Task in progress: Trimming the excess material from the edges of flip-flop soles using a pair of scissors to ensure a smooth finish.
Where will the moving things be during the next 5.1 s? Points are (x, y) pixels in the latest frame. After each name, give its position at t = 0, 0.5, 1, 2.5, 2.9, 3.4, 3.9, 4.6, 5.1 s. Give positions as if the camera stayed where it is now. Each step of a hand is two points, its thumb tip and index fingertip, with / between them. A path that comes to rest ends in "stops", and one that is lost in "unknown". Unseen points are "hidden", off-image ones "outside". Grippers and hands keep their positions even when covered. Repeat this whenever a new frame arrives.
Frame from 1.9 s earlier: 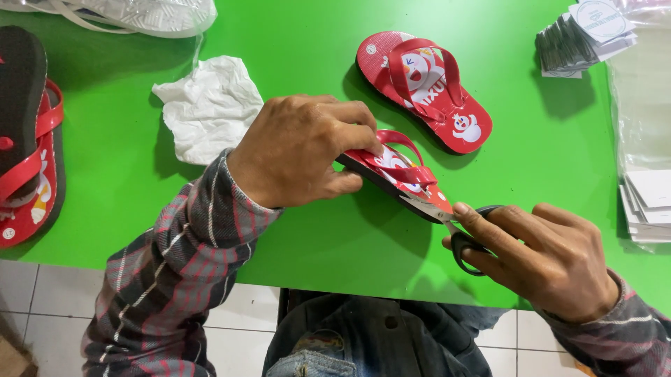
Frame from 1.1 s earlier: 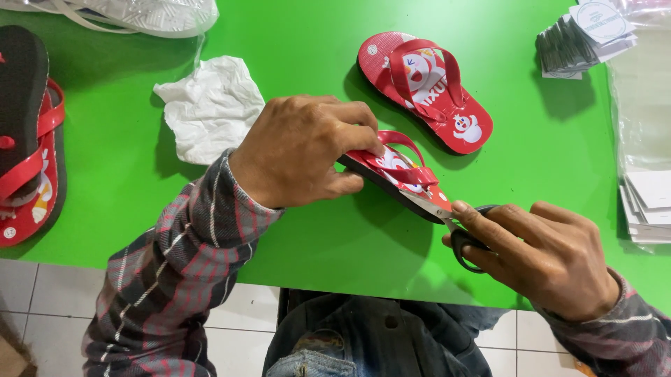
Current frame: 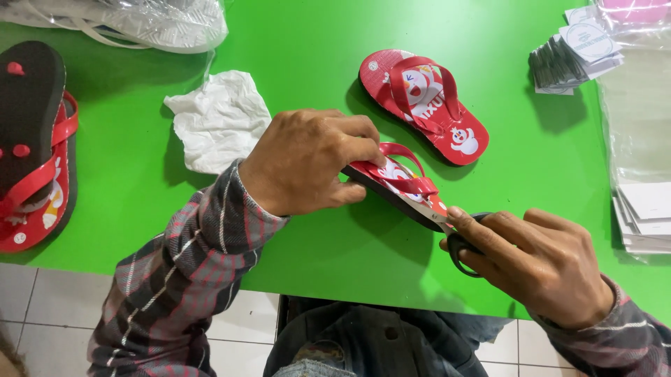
red flip-flop with black sole: (386, 181) (386, 181) (430, 138) (434, 137) (426, 165) (411, 185) (409, 206) (414, 209) (421, 206)
black-handled scissors: (449, 227) (450, 227) (545, 215) (544, 150) (538, 160) (501, 197) (492, 231) (484, 250) (484, 246)
left hand: (364, 181)/(375, 162) (366, 181)/(379, 162) (400, 150)/(411, 117) (446, 188)/(461, 171) (438, 185)/(415, 115) (390, 187)/(403, 163) (406, 196)/(404, 192) (414, 182)/(412, 187) (410, 180)/(413, 184)
right hand: (457, 251)/(450, 213) (459, 250)/(452, 212) (503, 215)/(552, 196) (507, 176)/(526, 152) (493, 194)/(521, 161) (479, 230)/(503, 181) (490, 255)/(502, 212) (462, 256)/(490, 235) (468, 245)/(492, 238)

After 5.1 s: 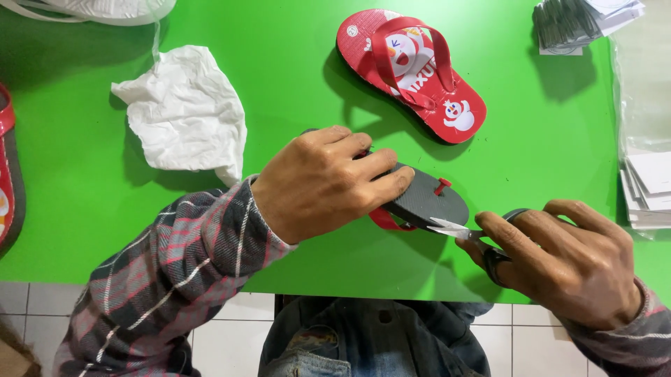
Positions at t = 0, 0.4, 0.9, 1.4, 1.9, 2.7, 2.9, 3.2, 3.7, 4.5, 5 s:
red flip-flop with black sole: (407, 197) (409, 196) (409, 197) (411, 195) (411, 196) (409, 197) (408, 198) (409, 198) (410, 198) (388, 185) (388, 184)
left hand: (394, 169)/(398, 173) (394, 169)/(396, 175) (396, 172)/(396, 175) (394, 172)/(399, 174) (398, 174)/(400, 174) (398, 171)/(395, 176) (399, 173)/(393, 177) (399, 173)/(396, 177) (398, 172)/(395, 176) (358, 161)/(352, 161) (358, 163)/(345, 168)
right hand: (460, 236)/(486, 227) (461, 233)/(487, 228) (455, 235)/(487, 227) (460, 238)/(487, 231) (455, 246)/(490, 226) (452, 243)/(493, 234) (455, 239)/(493, 236) (462, 237)/(495, 237) (450, 246)/(491, 233) (446, 250)/(490, 225) (455, 239)/(491, 235)

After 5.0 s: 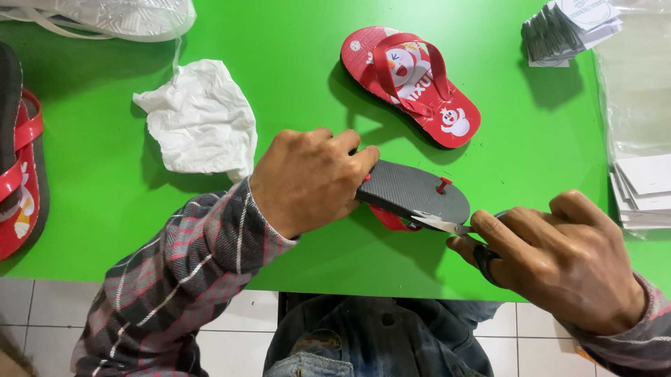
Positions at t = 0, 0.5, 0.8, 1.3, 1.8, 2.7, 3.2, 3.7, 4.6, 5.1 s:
red flip-flop with black sole: (390, 185) (391, 184) (390, 184) (390, 184) (390, 185) (405, 166) (407, 163) (412, 182) (417, 188) (421, 164)
black-handled scissors: (467, 231) (467, 231) (464, 231) (464, 230) (461, 230) (520, 168) (531, 156) (513, 192) (507, 224) (502, 232)
left hand: (362, 166)/(349, 171) (366, 165)/(351, 171) (361, 162)/(350, 171) (366, 166)/(352, 171) (360, 161)/(351, 171) (356, 151)/(400, 113) (387, 186)/(384, 120) (391, 192)/(430, 144) (405, 166)/(430, 163) (416, 165)/(409, 174)
right hand: (454, 237)/(488, 233) (448, 247)/(485, 226) (451, 242)/(482, 228) (451, 244)/(477, 224) (453, 231)/(481, 228) (480, 190)/(486, 149) (490, 176)/(497, 150) (471, 208)/(484, 176) (487, 238)/(500, 207) (486, 246)/(519, 216)

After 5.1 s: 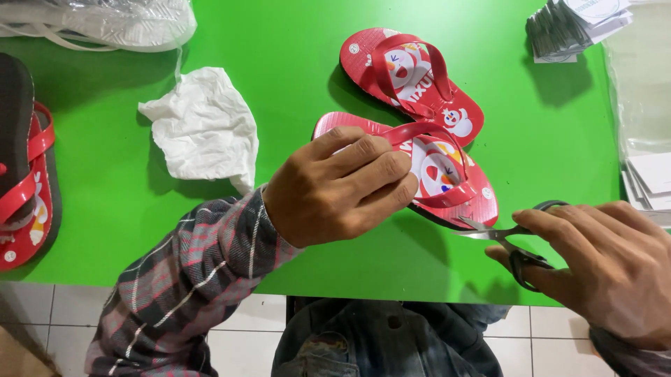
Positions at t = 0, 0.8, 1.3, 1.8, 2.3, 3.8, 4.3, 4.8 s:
red flip-flop with black sole: (417, 170) (412, 151) (400, 185) (395, 190) stops
black-handled scissors: (505, 236) (524, 220) (517, 216) (513, 205) (506, 209) stops
left hand: (412, 171)/(406, 181) (408, 154)/(387, 167) (399, 201)/(394, 162) (394, 201)/(382, 171) (393, 194)/(384, 164) (392, 194)/(385, 164) (391, 192)/(384, 164) (392, 197)/(386, 170)
right hand: (489, 250)/(523, 219) (512, 227)/(546, 197) (501, 230)/(532, 200) (511, 216)/(526, 186) (499, 223)/(521, 195) (491, 215)/(519, 190) (501, 223)/(519, 195) (494, 223)/(525, 192)

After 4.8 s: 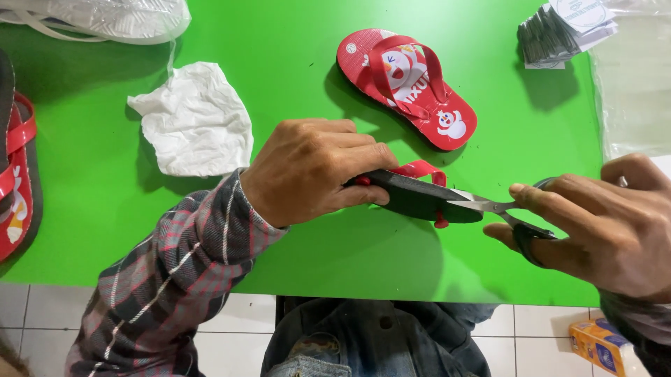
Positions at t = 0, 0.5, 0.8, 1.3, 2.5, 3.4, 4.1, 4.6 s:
black-handled scissors: (501, 209) (496, 213) (499, 211) (493, 211) (491, 210) (481, 206) (477, 211) (476, 213)
left hand: (390, 197)/(386, 169) (391, 196)/(387, 171) (390, 197)/(385, 172) (389, 197)/(388, 169) (390, 199)/(390, 169) (384, 191)/(368, 135) (387, 189)/(371, 144) (386, 188)/(369, 145)
right hand: (490, 223)/(520, 194) (490, 227)/(517, 197) (488, 226)/(523, 194) (488, 225)/(518, 193) (496, 225)/(517, 195) (476, 242)/(489, 192) (476, 220)/(478, 203) (496, 216)/(482, 203)

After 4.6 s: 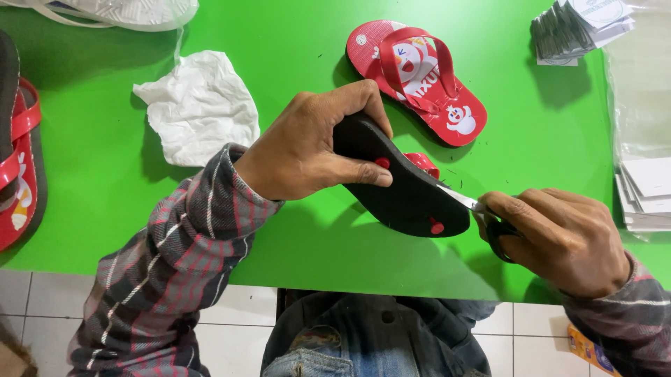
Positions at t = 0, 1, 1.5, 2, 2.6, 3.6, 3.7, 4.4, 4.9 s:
black-handled scissors: (482, 210) (482, 205) (476, 206) (475, 203) (478, 207) (478, 197) (478, 197) (475, 193) (474, 190)
right hand: (502, 214)/(489, 201) (498, 214)/(488, 197) (490, 208)/(480, 194) (507, 204)/(478, 192) (488, 210)/(479, 193) (497, 206)/(482, 190) (494, 204)/(481, 190) (497, 205)/(482, 183) (493, 203)/(475, 177)

